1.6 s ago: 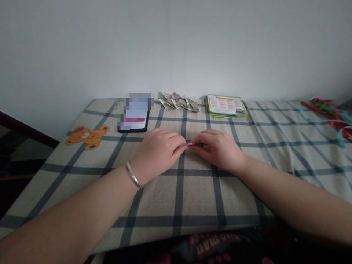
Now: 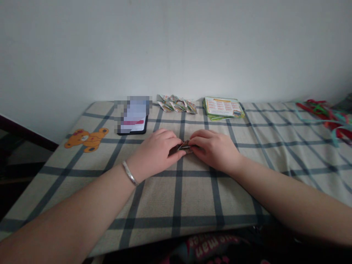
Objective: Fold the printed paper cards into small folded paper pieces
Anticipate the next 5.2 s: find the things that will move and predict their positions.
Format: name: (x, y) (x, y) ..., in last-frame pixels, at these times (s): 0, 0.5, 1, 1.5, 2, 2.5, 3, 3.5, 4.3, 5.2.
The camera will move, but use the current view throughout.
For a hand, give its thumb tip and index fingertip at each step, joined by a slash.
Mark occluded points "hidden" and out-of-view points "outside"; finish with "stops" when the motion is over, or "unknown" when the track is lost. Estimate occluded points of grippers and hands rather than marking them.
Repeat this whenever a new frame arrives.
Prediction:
small folded paper boat: (185, 146) (185, 147) (185, 147) (186, 142) (186, 142) (192, 130) (174, 113) (163, 110) stops
left hand: (185, 152)/(181, 150) (178, 147)/(180, 149) (183, 152)/(180, 147) (176, 144)/(179, 142) (177, 143)/(176, 144) (173, 138)/(176, 136) (175, 145)/(176, 142) stops
right hand: (192, 148)/(189, 147) (191, 148)/(191, 149) (189, 150)/(189, 150) (194, 148)/(194, 147) (196, 146)/(194, 146) (204, 134)/(201, 134) (182, 116)/(181, 119) (178, 113)/(172, 110) (212, 115)/(214, 110) (207, 108)/(212, 110)

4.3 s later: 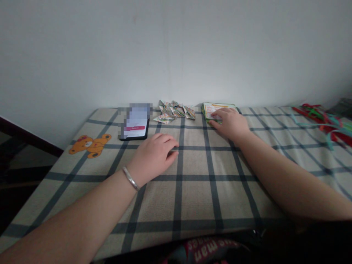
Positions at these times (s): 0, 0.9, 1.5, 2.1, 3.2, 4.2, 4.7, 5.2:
printed calendar card: (219, 110) (219, 110) (214, 114) (211, 127) (195, 142) (195, 143) (194, 141) (194, 139)
left hand: (176, 152)/(178, 148) (177, 151)/(178, 147) (177, 152)/(178, 147) (177, 153)/(179, 146) (184, 156)/(184, 158) (185, 158)/(185, 159) (187, 161)/(185, 157) (181, 151)/(183, 152)
right hand: (210, 121)/(212, 116) (205, 115)/(211, 116) (211, 119)/(215, 123) (207, 139)/(209, 141) (193, 164)/(194, 162) (195, 165)/(195, 163) (193, 158)/(192, 158) (199, 151)/(198, 152)

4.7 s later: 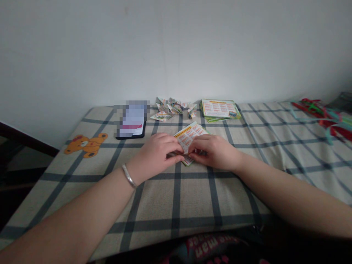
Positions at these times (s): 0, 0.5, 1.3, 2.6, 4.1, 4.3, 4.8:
printed calendar card: (191, 138) (191, 135) (202, 124) (208, 113) (205, 114) stops
printed calendar card with green back: (188, 160) (189, 154) (192, 145) (193, 147) (190, 143) stops
left hand: (184, 159)/(182, 154) (178, 148)/(180, 150) (176, 146)/(176, 146) (182, 160)/(185, 143) (175, 159)/(176, 152) (174, 161)/(174, 154) (171, 157)/(167, 157)
right hand: (191, 156)/(190, 155) (196, 148)/(195, 149) (205, 135)/(207, 136) (216, 124)/(211, 119) (195, 159)/(193, 159) (196, 157)/(194, 157) (195, 157)/(193, 155)

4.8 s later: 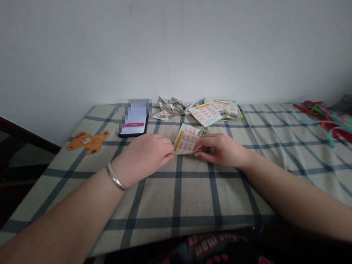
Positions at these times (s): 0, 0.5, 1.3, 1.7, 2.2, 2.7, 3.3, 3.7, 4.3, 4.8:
printed calendar card with green back: (190, 139) (188, 145) (187, 158) (186, 158) (186, 158) (186, 159) (187, 152) (187, 152) (187, 152) (185, 146)
left hand: (173, 155)/(169, 156) (183, 166)/(176, 170) (175, 151)/(182, 138) (174, 150)/(171, 143) (173, 151)/(169, 145) (174, 148)/(171, 146) (176, 141)/(176, 143) (177, 146)/(179, 141) (178, 146)/(181, 143) (176, 141)/(178, 138)
right hand: (197, 156)/(195, 154) (199, 159)/(196, 158) (200, 171)/(196, 172) (197, 168)/(195, 169) (196, 167)/(194, 167) (194, 166)/(194, 165) (192, 149)/(192, 148) (191, 146)/(195, 145) (191, 144)/(195, 143) (194, 140)/(195, 132)

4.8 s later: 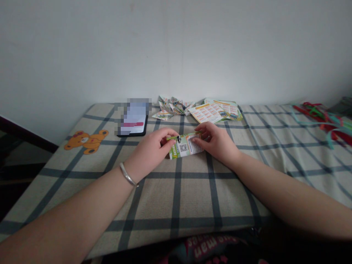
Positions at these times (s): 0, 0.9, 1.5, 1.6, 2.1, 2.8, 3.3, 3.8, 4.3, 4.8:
left hand: (176, 141)/(178, 138) (173, 137)/(175, 131) (173, 136)/(174, 132) (172, 138)/(174, 135) (172, 139)/(172, 141) (171, 140)/(171, 140) (171, 141)/(174, 144) (174, 148)/(174, 147) (178, 152)/(174, 147) (179, 153)/(174, 146)
right hand: (194, 140)/(195, 132) (193, 138)/(199, 133) (194, 137)/(201, 132) (194, 139)/(198, 133) (194, 141)/(194, 138) (194, 141)/(194, 138) (194, 141)/(193, 138) (192, 141)/(190, 141) (191, 146)/(189, 142) (189, 152)/(190, 143)

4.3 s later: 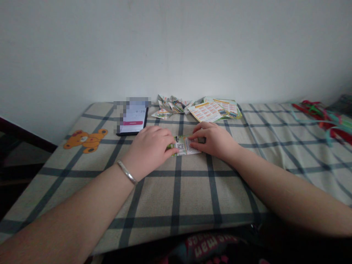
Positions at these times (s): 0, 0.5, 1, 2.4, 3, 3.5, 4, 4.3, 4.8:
left hand: (178, 150)/(173, 145) (178, 152)/(174, 145) (179, 153)/(174, 144) (171, 155)/(174, 144) (168, 157)/(174, 146) (173, 156)/(173, 147) (177, 155)/(176, 151) (179, 153)/(179, 151) (178, 152)/(181, 152)
right hand: (191, 144)/(189, 140) (189, 150)/(189, 141) (189, 150)/(189, 141) (192, 153)/(189, 139) (194, 152)/(189, 139) (189, 154)/(190, 140) (189, 154)/(189, 142) (190, 154)/(188, 152) (191, 151)/(186, 153)

